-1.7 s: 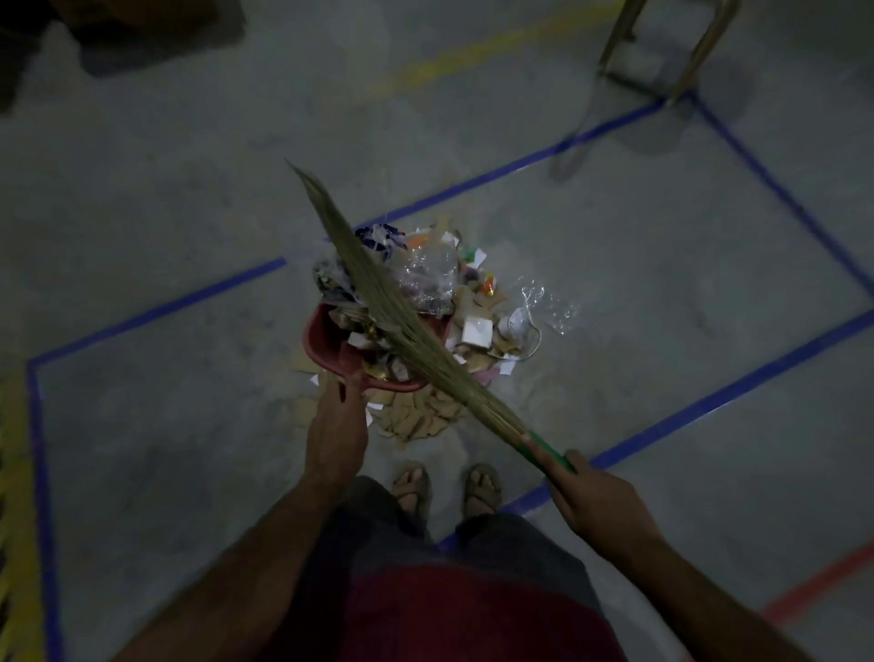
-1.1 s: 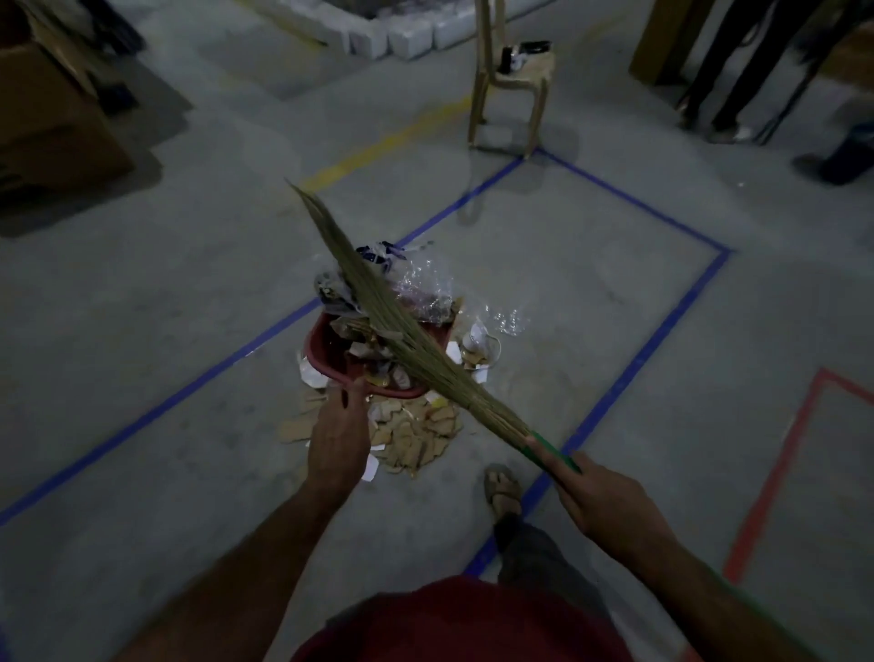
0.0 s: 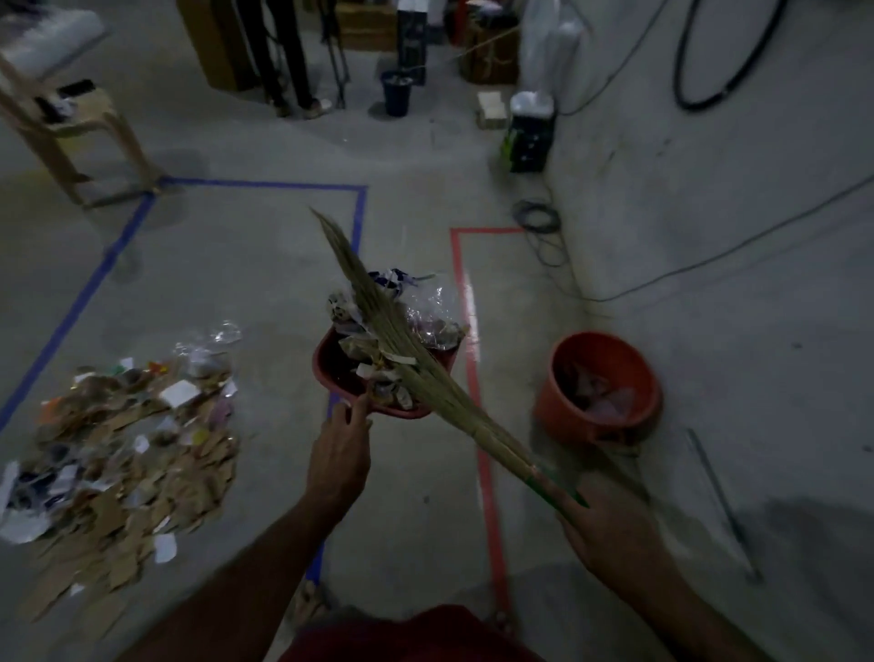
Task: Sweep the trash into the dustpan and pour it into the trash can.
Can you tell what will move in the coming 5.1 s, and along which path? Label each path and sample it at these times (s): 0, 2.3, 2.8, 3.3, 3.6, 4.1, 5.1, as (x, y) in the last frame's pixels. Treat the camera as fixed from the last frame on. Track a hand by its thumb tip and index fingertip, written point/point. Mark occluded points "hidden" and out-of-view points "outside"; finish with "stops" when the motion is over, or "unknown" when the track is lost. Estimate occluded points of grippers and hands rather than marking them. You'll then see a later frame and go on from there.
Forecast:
red plastic dustpan: (384, 366) (628, 361) (615, 366) (603, 371) (613, 355) (554, 340) (185, 618)
grass broom with green handle: (445, 393) (719, 381) (705, 390) (692, 399) (697, 369) (626, 325) (258, 447)
left hand: (368, 429)/(366, 401) (629, 371)/(617, 363) unknown
right hand: (563, 528)/(536, 476) (768, 446)/(755, 421) unknown

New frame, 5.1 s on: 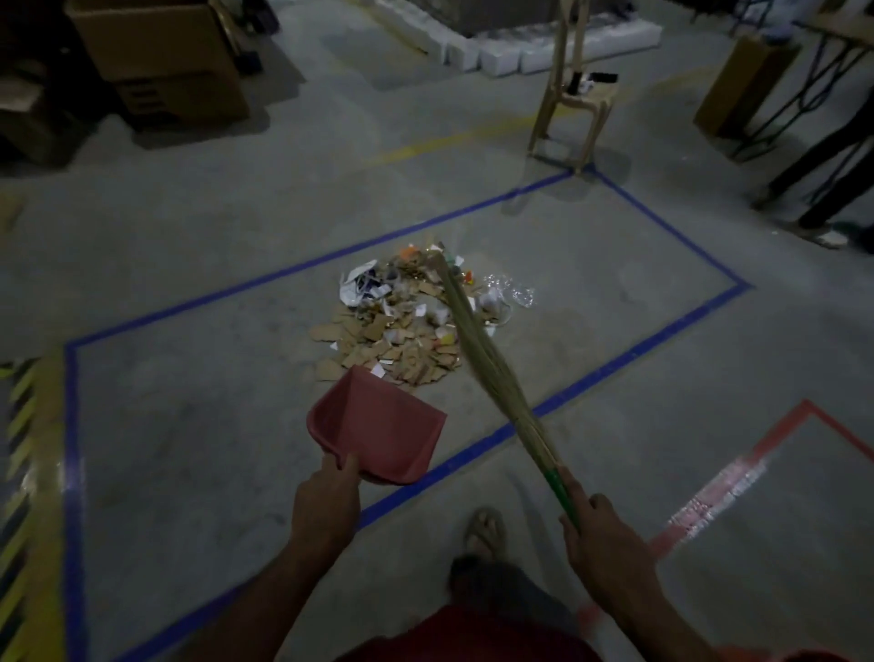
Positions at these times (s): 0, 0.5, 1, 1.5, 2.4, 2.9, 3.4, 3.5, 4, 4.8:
red plastic dustpan: (376, 426) (368, 350) (375, 335) (385, 366) (399, 354) (393, 352) (399, 349) (400, 351) (415, 352) (416, 290)
grass broom with green handle: (505, 389) (476, 310) (465, 289) (457, 319) (468, 341) (452, 311) (431, 334) (434, 327) (443, 341) (451, 281)
left hand: (349, 504)/(352, 480) (351, 390)/(350, 376) (359, 351)/(359, 348) (374, 376)/(374, 376) (392, 371)/(390, 365) (389, 370)/(385, 365) (396, 365)/(395, 358) (398, 369)/(398, 359) (410, 369)/(409, 362) (413, 318)/(411, 305)
right hand: (565, 514)/(574, 459) (513, 374)/(518, 346) (493, 330)/(496, 310) (489, 345)/(483, 332) (503, 361)/(491, 338) (479, 336)/(474, 321) (466, 346)/(457, 336) (471, 346)/(464, 332) (476, 362)/(470, 350) (526, 328)/(507, 298)

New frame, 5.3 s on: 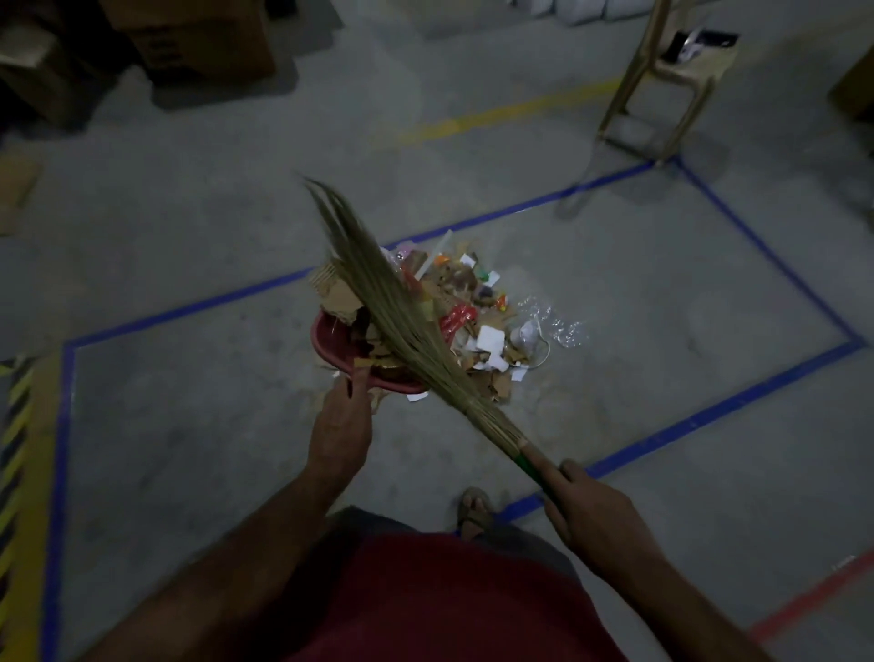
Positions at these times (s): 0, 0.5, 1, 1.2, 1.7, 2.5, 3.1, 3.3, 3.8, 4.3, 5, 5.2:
red plastic dustpan: (378, 344) (328, 419) outside outside outside outside outside outside outside outside outside outside
grass broom with green handle: (434, 363) (373, 477) outside outside outside outside outside outside outside outside outside outside
left hand: (364, 408)/(360, 369) (295, 483)/(302, 448) outside outside outside unknown
right hand: (543, 500)/(530, 440) outside/(445, 637) outside outside unknown

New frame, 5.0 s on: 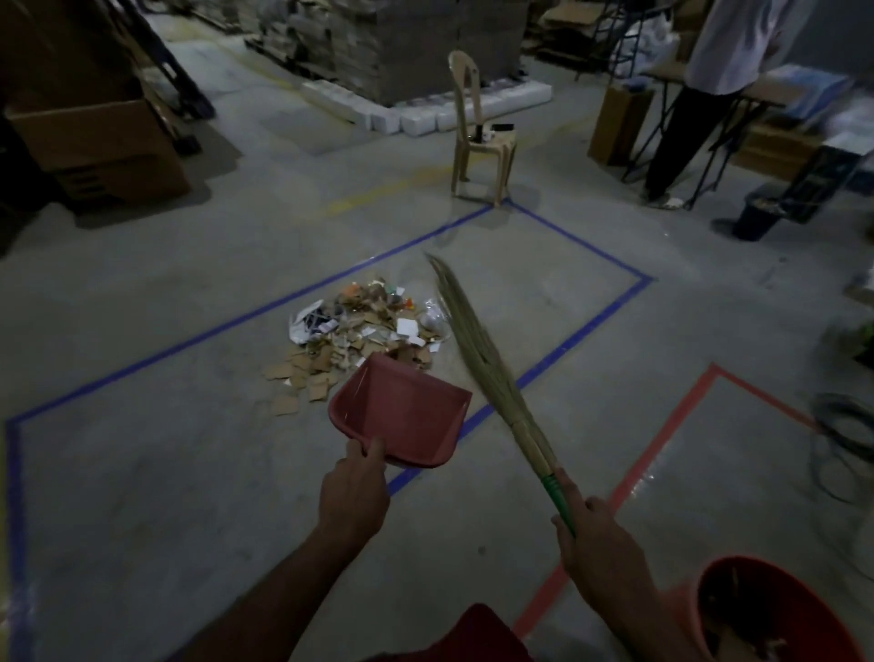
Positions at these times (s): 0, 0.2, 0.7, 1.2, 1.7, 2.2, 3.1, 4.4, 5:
red plastic dustpan: (399, 412) (358, 413) (343, 361) (368, 313) (379, 318) (388, 364) (400, 338) (360, 240) (406, 274)
grass broom with green handle: (505, 396) (464, 380) (428, 309) (447, 267) (434, 272) (426, 313) (425, 327) (399, 241) (437, 297)
left hand: (375, 470)/(377, 450) (338, 466)/(338, 451) (326, 407)/(329, 394) (355, 340)/(354, 333) (370, 333)/(370, 329) (383, 373)/(381, 373) (398, 354)/(395, 350) (353, 277)/(352, 258) (381, 310)/(386, 297)
right hand: (553, 524)/(566, 464) (518, 486)/(526, 435) (466, 375)/(472, 346) (479, 312)/(483, 293) (461, 295)/(463, 281) (463, 322)/(451, 315) (469, 334)/(462, 328) (471, 287)/(463, 259) (481, 400)/(487, 351)

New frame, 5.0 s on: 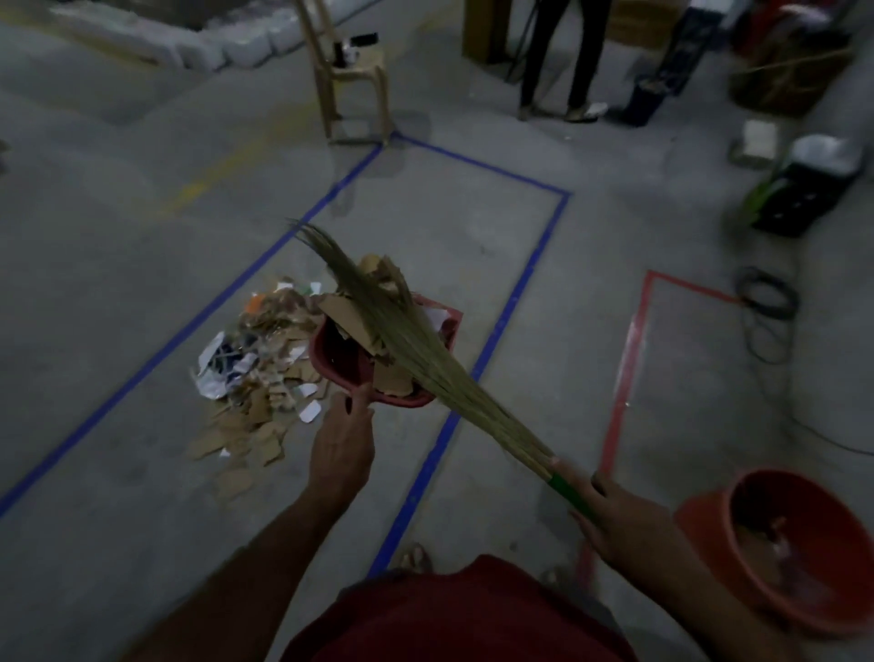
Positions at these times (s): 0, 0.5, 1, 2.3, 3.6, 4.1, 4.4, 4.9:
red plastic dustpan: (382, 349) (645, 454) outside (864, 546) outside outside (824, 513) (520, 509)
grass broom with green handle: (448, 379) (750, 552) outside outside outside outside outside (661, 501)
left hand: (369, 416)/(367, 392) (609, 517)/(610, 484) (855, 657)/(861, 622) (865, 559)/(846, 553) (849, 635)/(843, 605) outside (800, 582)/(800, 551) (524, 603)/(511, 564)
right hand: (574, 525)/(560, 455) outside outside outside outside outside outside (763, 660)/(779, 594)

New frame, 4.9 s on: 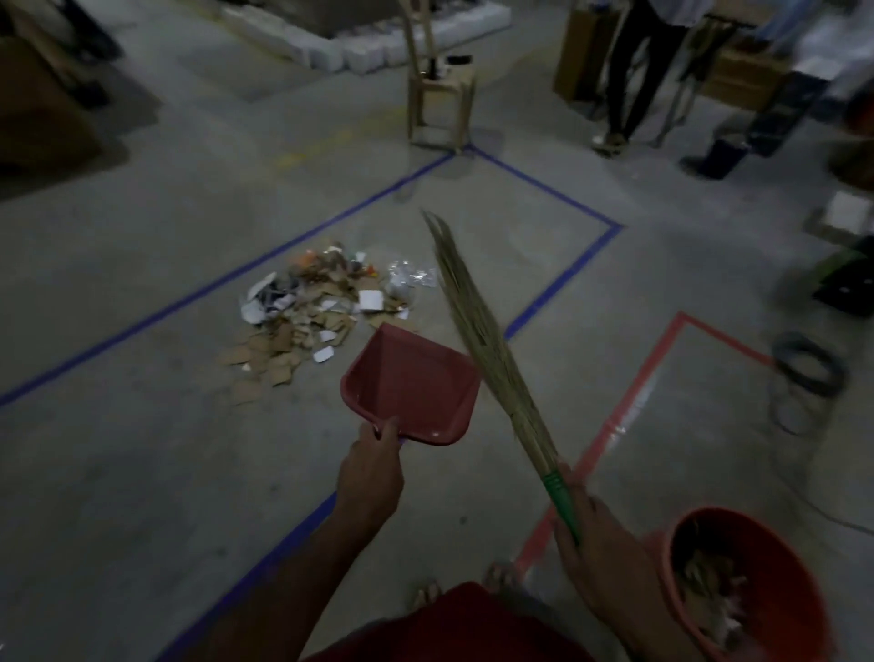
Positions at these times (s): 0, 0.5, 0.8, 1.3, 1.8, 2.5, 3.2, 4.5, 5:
red plastic dustpan: (411, 385) (278, 369) (249, 318) (220, 270) (202, 250) (226, 267) (258, 293) (289, 310) (302, 305)
grass broom with green handle: (505, 382) (376, 313) (351, 256) (326, 211) (287, 189) (291, 222) (311, 260) (337, 278) (320, 290)
left hand: (390, 452)/(391, 423) (271, 420)/(266, 412) (238, 362)/(234, 353) (210, 301)/(203, 294) (187, 274)/(185, 266) (214, 282)/(212, 280) (244, 297)/(241, 300) (277, 323)/(275, 322) (294, 322)/(290, 319)
right hand: (552, 525)/(567, 459) (431, 398)/(431, 351) (402, 318)/(398, 281) (366, 260)/(364, 233) (311, 222)/(315, 203) (308, 243)/(309, 228) (343, 260)/(329, 259) (367, 293)/(352, 276) (350, 300)/(341, 287)

